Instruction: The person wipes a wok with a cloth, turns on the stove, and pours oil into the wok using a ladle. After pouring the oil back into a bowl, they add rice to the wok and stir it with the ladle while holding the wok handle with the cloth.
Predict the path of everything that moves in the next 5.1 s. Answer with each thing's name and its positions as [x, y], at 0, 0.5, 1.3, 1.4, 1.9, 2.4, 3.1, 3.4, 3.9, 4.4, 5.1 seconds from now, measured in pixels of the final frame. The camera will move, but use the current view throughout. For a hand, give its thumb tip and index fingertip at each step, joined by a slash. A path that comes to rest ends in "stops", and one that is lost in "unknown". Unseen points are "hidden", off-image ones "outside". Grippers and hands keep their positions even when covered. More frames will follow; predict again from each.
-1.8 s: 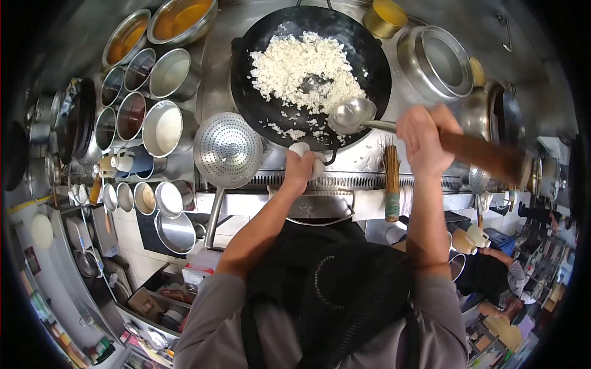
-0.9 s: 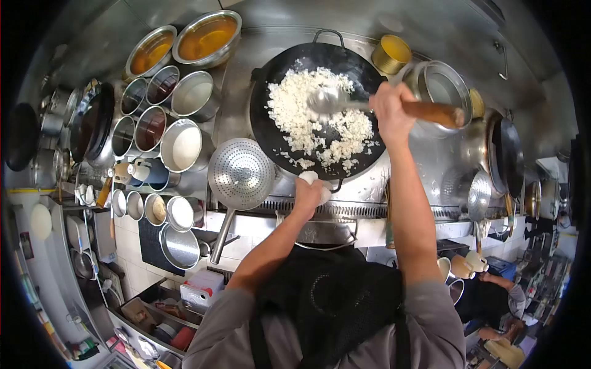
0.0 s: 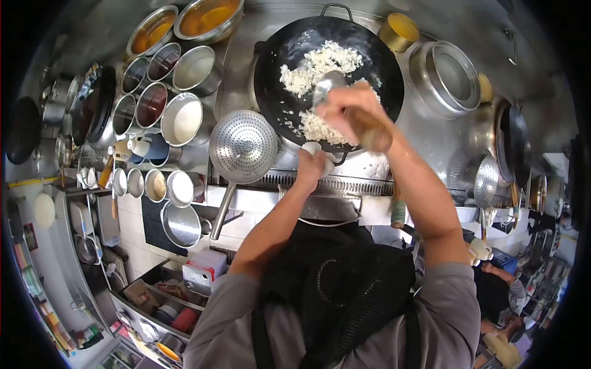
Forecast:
steel ladle with wooden handle: [344, 103] [366, 127] [412, 106] [404, 101] [375, 96] [343, 103] [347, 93] [356, 82] [364, 75] [346, 129] [360, 110]
right hand: [317, 110]/[345, 115] [375, 118]/[380, 139] [442, 91]/[448, 107] [435, 94]/[441, 109] [401, 73]/[406, 95] [332, 98]/[353, 117] [360, 74]/[373, 97] [360, 58]/[373, 74] [380, 44]/[386, 67] [342, 135]/[359, 150] [373, 107]/[378, 122]

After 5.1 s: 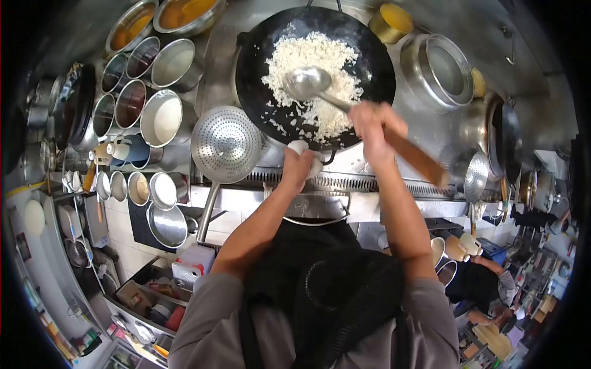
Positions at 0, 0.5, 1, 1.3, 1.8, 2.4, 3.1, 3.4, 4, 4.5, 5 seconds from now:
steel ladle with wooden handle: [351, 110] [418, 101] [387, 57] [380, 68] [340, 55] [356, 85] [345, 135] [367, 120] [349, 77] [385, 85] [359, 74]
right hand: [365, 106]/[370, 123] [447, 78]/[446, 99] [418, 41]/[421, 62] [393, 27]/[404, 51] [356, 28]/[360, 52] [349, 61]/[360, 80] [373, 164]/[361, 139] [366, 165]/[373, 142] [378, 114]/[368, 91] [425, 124]/[407, 101] [400, 107]/[385, 89]

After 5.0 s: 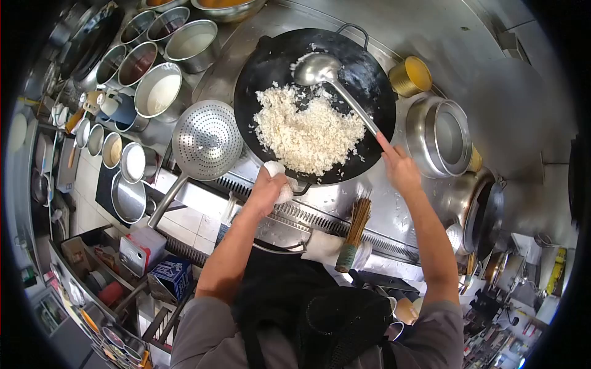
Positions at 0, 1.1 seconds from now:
steel ladle with wooden handle: [362, 115] [401, 156]
right hand: [392, 160]/[383, 137] [422, 193]/[417, 173]

